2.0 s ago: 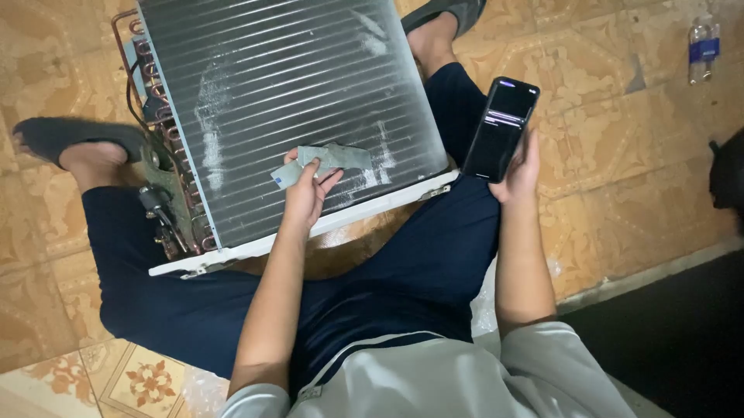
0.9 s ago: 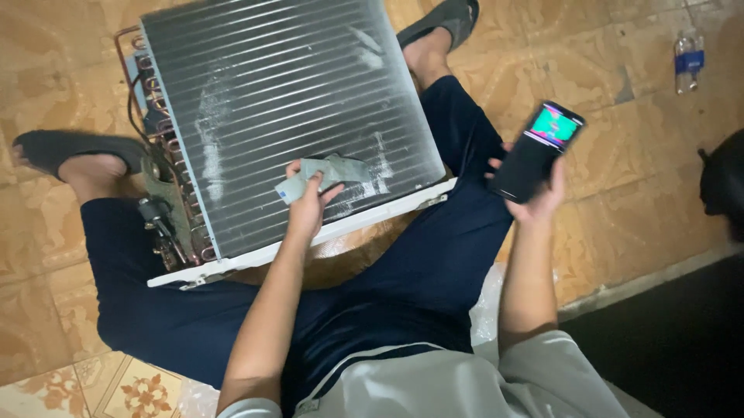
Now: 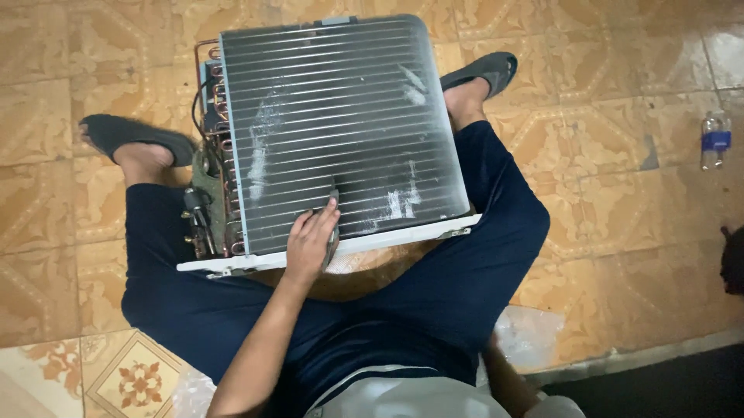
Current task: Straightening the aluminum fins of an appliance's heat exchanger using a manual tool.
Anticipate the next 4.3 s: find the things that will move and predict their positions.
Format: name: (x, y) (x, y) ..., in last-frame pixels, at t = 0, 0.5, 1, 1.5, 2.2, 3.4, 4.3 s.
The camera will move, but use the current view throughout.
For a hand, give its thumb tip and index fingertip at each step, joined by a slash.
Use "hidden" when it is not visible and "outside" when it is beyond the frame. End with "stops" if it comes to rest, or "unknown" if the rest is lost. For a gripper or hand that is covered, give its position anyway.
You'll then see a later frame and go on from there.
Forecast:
air conditioner unit with finned heat exchanger: (331, 142) (331, 142) (331, 163) (339, 179) (335, 164) (342, 161) (347, 130)
gray metal scraper with blue sticker: (332, 226) (319, 225) (320, 223) (325, 230) (328, 217) (302, 224) (248, 245)
left hand: (339, 231)/(338, 208) (323, 228)/(323, 208) (322, 229)/(324, 209) (327, 234)/(331, 213) (324, 226)/(340, 205) (296, 237)/(293, 211) (300, 245)/(298, 234)
right hand: (501, 289)/(497, 291) (438, 232)/(443, 212) (438, 227)/(446, 217) (439, 227)/(447, 215) (438, 217)/(444, 202) (444, 237)/(445, 232) (439, 224)/(438, 207)

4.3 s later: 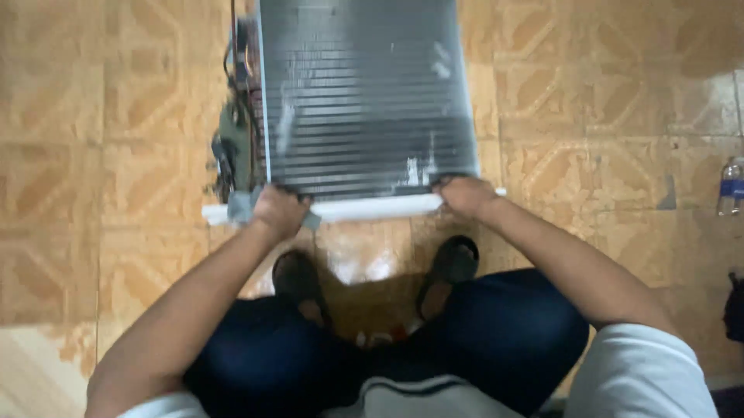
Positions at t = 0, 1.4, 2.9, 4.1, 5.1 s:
air conditioner unit with finned heat exchanger: (355, 99) (358, 133) (357, 108) stops
gray metal scraper with blue sticker: (244, 208) (304, 244) (350, 119) (360, 148) (381, 160)
plain gray metal scraper: hidden hidden (439, 121) (432, 146) (440, 166)
left hand: (296, 213)/(295, 204) (290, 246)/(289, 244) (355, 108)/(366, 109) (345, 163)/(358, 146) (379, 168)/(374, 160)
right hand: (436, 206)/(436, 191) (443, 241)/(449, 231) (433, 128)/(439, 120) (439, 145)/(423, 147) (437, 174)/(432, 165)

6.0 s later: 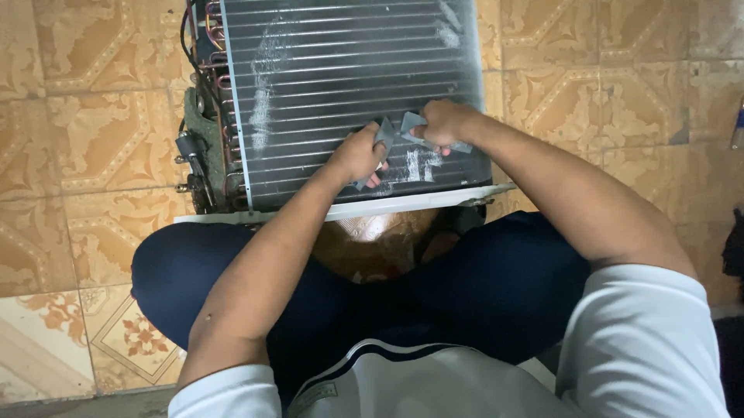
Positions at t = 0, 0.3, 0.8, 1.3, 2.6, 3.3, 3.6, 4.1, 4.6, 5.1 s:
right hand: (417, 133)/(428, 126) (415, 134)/(424, 127) (414, 135)/(426, 128) (417, 136)/(429, 133) (418, 126)/(430, 123) (413, 133)/(427, 135) (412, 134)/(428, 147) (414, 134)/(428, 142) (415, 132)/(427, 138) (415, 137)/(427, 148)

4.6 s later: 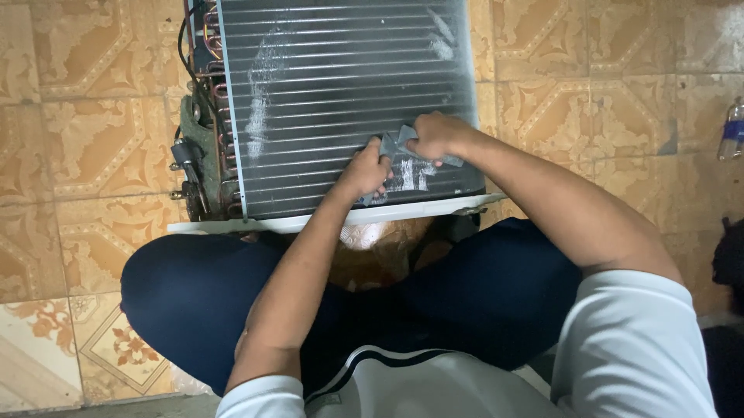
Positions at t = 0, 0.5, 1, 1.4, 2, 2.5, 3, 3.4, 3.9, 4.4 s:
right hand: (412, 143)/(424, 149) (412, 148)/(424, 159) (407, 151)/(422, 165) (413, 136)/(422, 136) (410, 142)/(420, 140) (406, 145)/(419, 146) (406, 146)/(418, 148) (407, 148)/(418, 156) (403, 149)/(416, 159) (408, 142)/(421, 151)

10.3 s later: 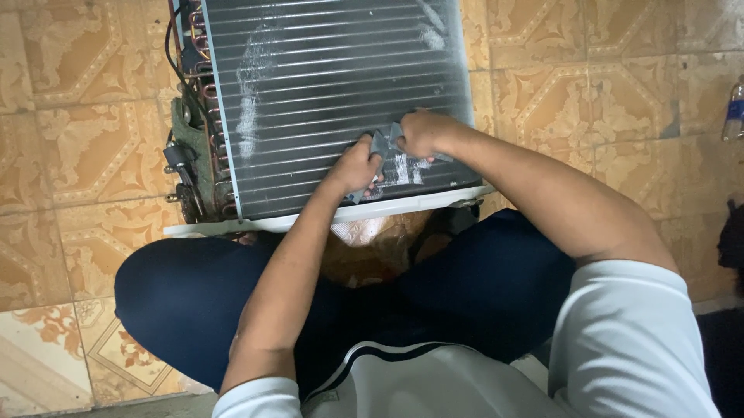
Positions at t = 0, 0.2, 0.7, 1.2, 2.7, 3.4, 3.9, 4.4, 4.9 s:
gray metal scraper with blue sticker: (375, 156) (377, 154) (378, 156) (379, 156) (368, 138) (372, 151) stops
plain gray metal scraper: (405, 138) (403, 138) (400, 139) (401, 140) (409, 118) (402, 134) stops
left hand: (383, 160)/(381, 158) (382, 158)/(381, 156) (389, 164)/(389, 156) (385, 159)/(385, 155) (372, 139)/(373, 133) (383, 158)/(382, 151) (383, 157)/(380, 149) stops
right hand: (402, 140)/(416, 153) (403, 141)/(417, 154) (399, 146)/(417, 159) (403, 144)/(417, 155) (408, 126)/(421, 130) (401, 140)/(416, 151) stops

